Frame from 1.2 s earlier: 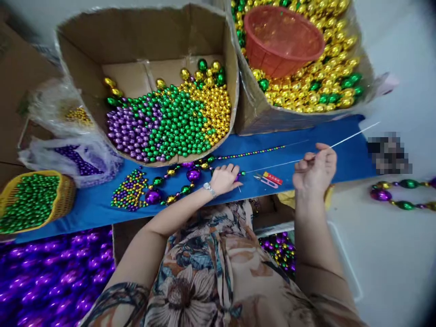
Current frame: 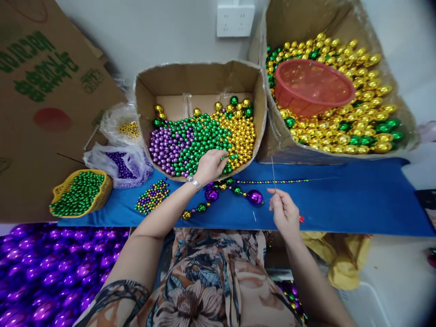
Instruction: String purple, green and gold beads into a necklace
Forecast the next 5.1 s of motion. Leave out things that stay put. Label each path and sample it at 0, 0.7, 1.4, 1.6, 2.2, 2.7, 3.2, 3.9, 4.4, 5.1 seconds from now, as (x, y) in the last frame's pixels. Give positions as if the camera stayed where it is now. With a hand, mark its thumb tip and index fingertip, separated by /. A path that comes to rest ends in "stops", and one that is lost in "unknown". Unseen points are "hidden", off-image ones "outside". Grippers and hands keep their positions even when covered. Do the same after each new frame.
long beading needle: (274, 176) (269, 179) (265, 179) (260, 177) (249, 173) (249, 176) (248, 179) (247, 178) (242, 180) (244, 183)
large gold bead: (197, 113) (197, 113) (198, 111) (198, 110) (234, 155) (235, 157) (237, 162) (255, 186) (250, 189) (252, 191)
small purple bead: hidden hidden hidden hidden hidden hidden hidden hidden (212, 152) (232, 167)
left hand: (226, 159)/(227, 155) (179, 129)/(179, 128) (201, 112)/(197, 108) (203, 112)/(200, 107) (231, 149)/(237, 148) (235, 153)/(236, 151) (240, 164)/(238, 156) (176, 139)/(178, 136) (211, 150)/(213, 146) (233, 167)/(231, 163)
right hand: (274, 196)/(268, 190) (272, 197)/(266, 190) (269, 194)/(262, 189) (268, 194)/(262, 188) (263, 192)/(257, 185) (263, 193)/(258, 186) (260, 193)/(256, 187) (261, 196)/(258, 192) (257, 198)/(253, 194) (261, 201)/(257, 197)

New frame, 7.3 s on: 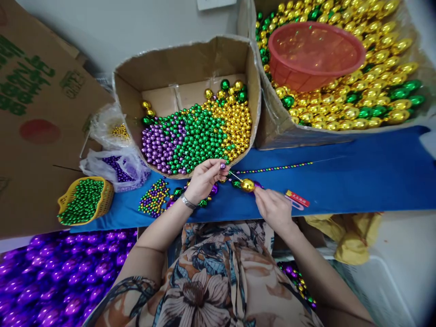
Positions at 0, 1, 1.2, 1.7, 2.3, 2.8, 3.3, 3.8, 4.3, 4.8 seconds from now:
purple, green and gold bead necklace: (214, 189) (210, 187) (210, 187) (211, 187) (211, 187) (211, 187) (208, 183) (228, 184) (224, 182) (227, 185)
long beading needle: (239, 179) (273, 205) (292, 200) (340, 188) (366, 186) (393, 185) (369, 183) (350, 189) (333, 194) (333, 194)
large gold bead: (247, 186) hidden hidden hidden hidden hidden (252, 190) (264, 189) (244, 186) (245, 190)
left hand: (222, 164)/(226, 162) (264, 206)/(265, 208) (269, 202)/(271, 203) (269, 199)/(267, 201) (262, 203)/(262, 203) (259, 202)/(257, 203) (258, 184)/(254, 185) (268, 172)/(262, 175) (261, 163)/(254, 166) (262, 157)/(255, 160)
right hand: (256, 193)/(252, 189) (268, 209)/(264, 203) (280, 199)/(278, 199) (319, 186)/(315, 187) (341, 181)/(336, 185) (365, 176)/(359, 183) (354, 176)/(350, 181) (331, 168)/(330, 162) (324, 156)/(323, 155) (307, 180)/(283, 165)

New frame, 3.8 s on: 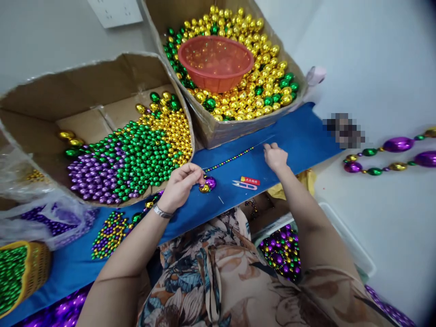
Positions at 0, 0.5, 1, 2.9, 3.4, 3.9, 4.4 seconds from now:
purple, green and gold bead necklace: (185, 193) (184, 191) (172, 201) (81, 291) (147, 219) (145, 219) (139, 217)
long beading needle: (276, 163) (268, 171) stops
large gold bead: (205, 188) (200, 189) (187, 195) hidden hidden (183, 208) (183, 209)
left hand: (202, 172)/(201, 175) (193, 166)/(191, 170) (192, 161)/(191, 165) (206, 179)/(203, 184) (212, 197)/(210, 195) (194, 185)/(195, 185) (192, 197)/(197, 170)
right hand: (266, 150)/(265, 145) (257, 142)/(258, 141) (229, 169)/(209, 162) unknown

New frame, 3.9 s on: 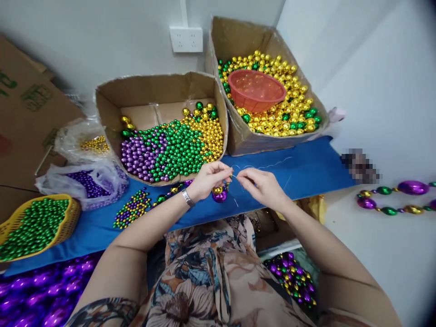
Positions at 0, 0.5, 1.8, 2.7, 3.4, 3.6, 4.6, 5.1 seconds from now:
purple, green and gold bead necklace: (194, 188) (188, 186) (191, 191) (195, 193) (198, 193) (200, 194) (204, 191) (203, 170)
large gold bead: (218, 190) (217, 192) (215, 191) hidden (215, 184) (215, 187) (217, 150) (218, 114)
left hand: (235, 171)/(231, 174) (231, 181)/(234, 163) (232, 179)/(228, 150) (224, 176)/(228, 173) (205, 167)/(204, 176) (211, 170)/(210, 179) (220, 162)/(219, 174) unknown
right hand: (237, 181)/(236, 183) (236, 174)/(229, 168) (230, 195)/(228, 196) (233, 180)/(231, 186) (246, 167)/(244, 175) (243, 165)/(244, 173) (228, 173)/(232, 175) (250, 96)/(274, 104)

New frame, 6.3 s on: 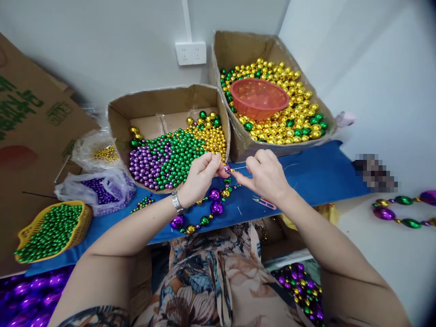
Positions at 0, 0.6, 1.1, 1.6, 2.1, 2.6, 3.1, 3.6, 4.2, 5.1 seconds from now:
large gold bead: hidden hidden hidden (221, 179) (219, 183) (216, 186) (215, 188) (215, 189) (214, 188) (213, 186)
left hand: (223, 154)/(222, 170) (209, 147)/(213, 163) (232, 167)/(224, 179) (224, 168)/(221, 177) (226, 183)/(223, 192) (215, 181)/(212, 190) (217, 185)/(217, 181) (214, 185)/(218, 171) (215, 185)/(218, 175) (212, 183)/(212, 191)
right hand: (233, 171)/(248, 172) (236, 179)/(235, 167) (235, 174)/(233, 175) (225, 203)/(221, 190) (227, 183)/(226, 185) (230, 178)/(233, 182) (226, 183)/(224, 184) (223, 186)/(222, 187) (221, 183)/(220, 185) (224, 184)/(223, 188)

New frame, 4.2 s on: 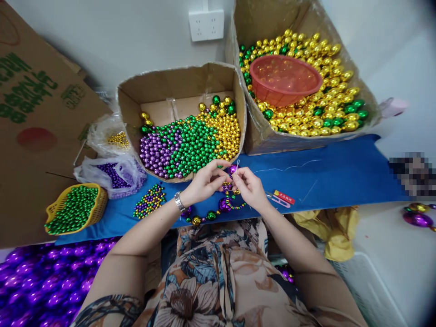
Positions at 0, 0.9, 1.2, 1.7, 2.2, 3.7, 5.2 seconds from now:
left hand: (228, 178)/(231, 167) (224, 176)/(223, 184) (199, 165)/(197, 180) (210, 173)/(206, 183) (219, 167)/(230, 178) (217, 171)/(220, 177) (234, 179)/(237, 176)
right hand: (234, 177)/(232, 178) (237, 178)/(235, 182) (264, 167)/(261, 176) (246, 172)/(251, 181) (236, 173)/(233, 174) (221, 181)/(220, 182) (242, 176)/(239, 181)

